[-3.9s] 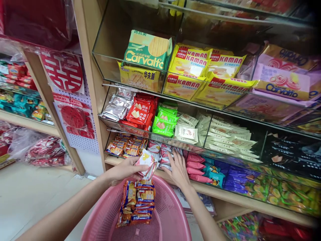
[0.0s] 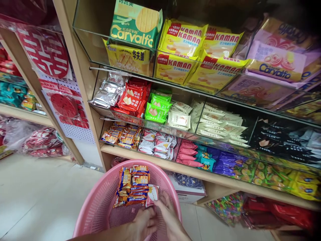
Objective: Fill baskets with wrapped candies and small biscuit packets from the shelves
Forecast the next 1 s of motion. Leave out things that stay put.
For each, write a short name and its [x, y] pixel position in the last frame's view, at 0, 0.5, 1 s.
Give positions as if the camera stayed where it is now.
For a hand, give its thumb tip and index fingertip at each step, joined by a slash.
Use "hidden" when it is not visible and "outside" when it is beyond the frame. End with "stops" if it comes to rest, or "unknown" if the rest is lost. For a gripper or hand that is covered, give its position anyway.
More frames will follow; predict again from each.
right hand: [156, 199]/[161, 189] [167, 183]/[172, 173] [160, 193]/[162, 184]

